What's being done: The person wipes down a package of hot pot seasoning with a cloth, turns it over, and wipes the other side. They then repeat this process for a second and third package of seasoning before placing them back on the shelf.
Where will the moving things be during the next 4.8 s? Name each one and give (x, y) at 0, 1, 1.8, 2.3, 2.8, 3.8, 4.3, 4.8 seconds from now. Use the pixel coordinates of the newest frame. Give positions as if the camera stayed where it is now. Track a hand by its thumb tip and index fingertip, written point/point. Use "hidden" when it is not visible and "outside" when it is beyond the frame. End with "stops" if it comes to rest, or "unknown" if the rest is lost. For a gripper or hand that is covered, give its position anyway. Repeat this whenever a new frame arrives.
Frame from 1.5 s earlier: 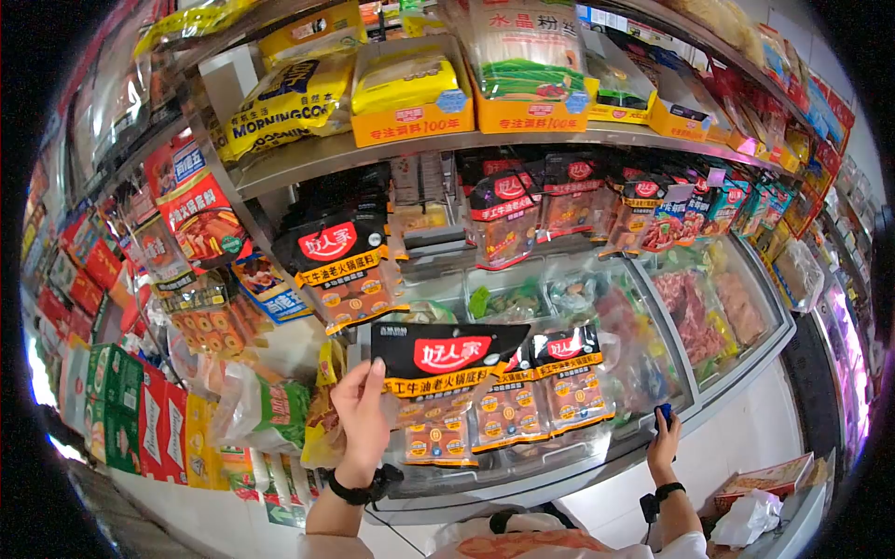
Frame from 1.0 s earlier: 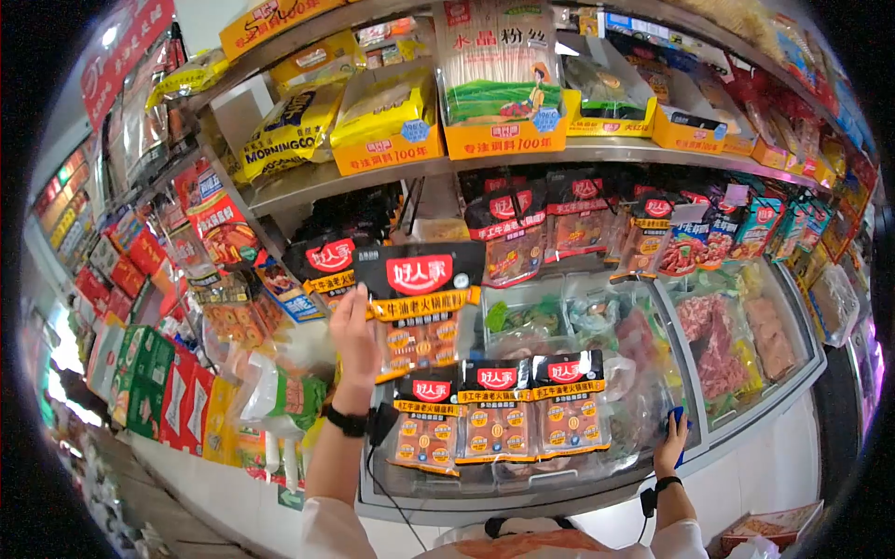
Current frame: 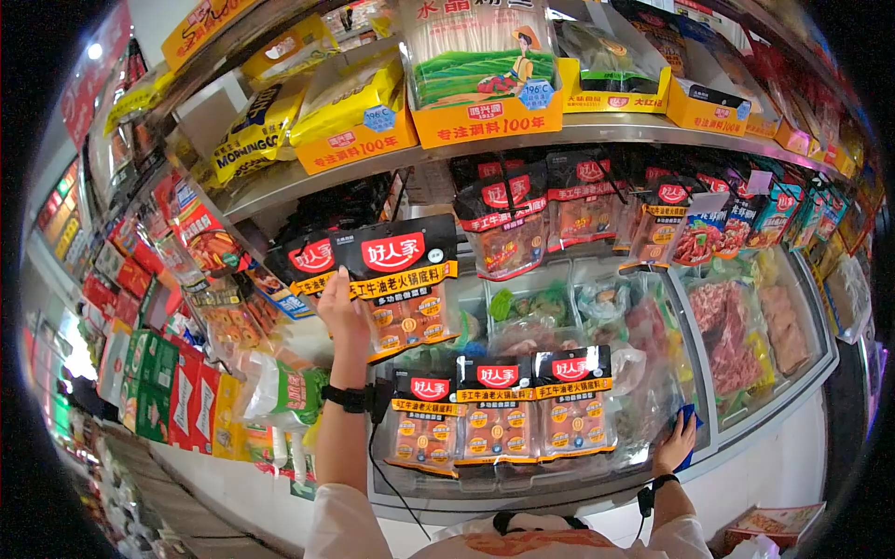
black and orange hot pot seasoning packet: (401, 288) (429, 217) (429, 195) stops
black and orange hot pot seasoning packet: (573, 402) (573, 402) (573, 402) (573, 402) (573, 402) (534, 381) (409, 310) (416, 303)
left hand: (341, 271)/(349, 267) (448, 255)/(427, 226) (431, 213)/(421, 182) (454, 253)/(439, 230) (540, 457)/(533, 438) (511, 411)/(499, 398) (383, 356)/(372, 343) (391, 343)/(383, 337)

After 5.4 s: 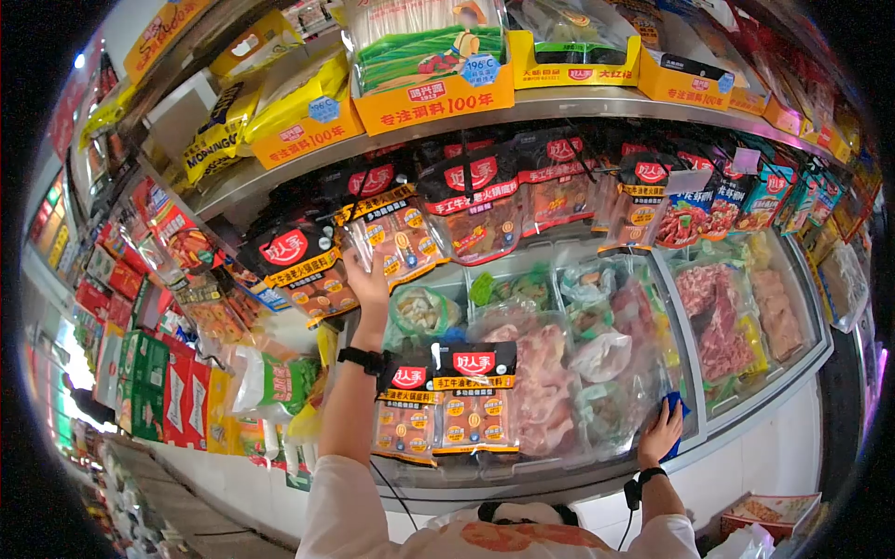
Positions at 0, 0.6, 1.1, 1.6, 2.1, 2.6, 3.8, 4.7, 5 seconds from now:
black and orange hot pot seasoning packet: (389, 224) (393, 195) (393, 190) (393, 190) (393, 190) (393, 190) (393, 190) hidden hidden
black and orange hot pot seasoning packet: (474, 398) (474, 398) (474, 398) (474, 398) (476, 400) (472, 405) (371, 290) (389, 201) (377, 205)
left hand: (375, 248)/(359, 245) (385, 222)/(365, 219) (449, 385)/(433, 371) (468, 422)/(436, 412) (456, 416)/(436, 408) (464, 417)/(458, 399) (348, 310)/(349, 298) (381, 227)/(370, 224) (406, 284)/(412, 286)

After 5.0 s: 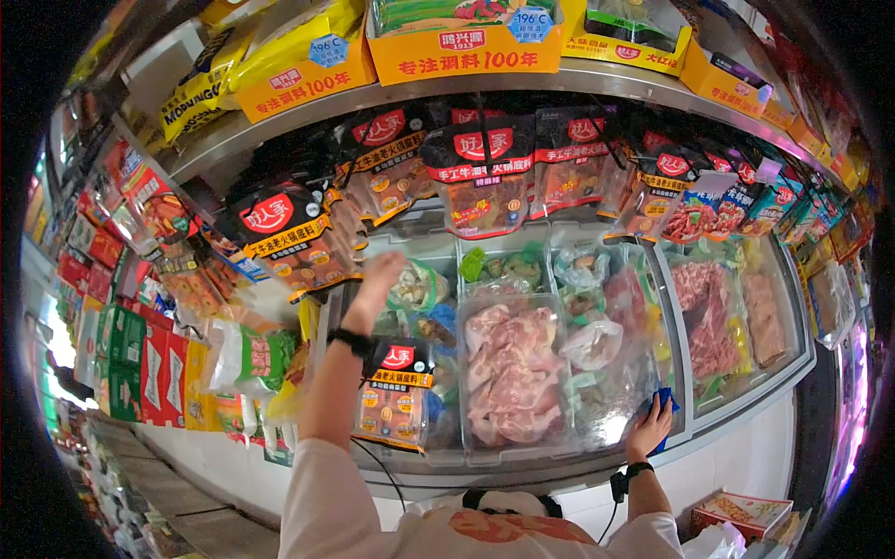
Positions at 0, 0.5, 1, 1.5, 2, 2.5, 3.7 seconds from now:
black and orange hot pot seasoning packet: (396, 393) (396, 393) (406, 391) (354, 295) (358, 272) (373, 238) (386, 172)
left hand: (398, 258)/(403, 260) (371, 393)/(349, 387) (389, 399)/(373, 384) (335, 323)/(324, 308) (339, 298)/(323, 281) (356, 259)/(340, 244) (405, 255)/(380, 237)

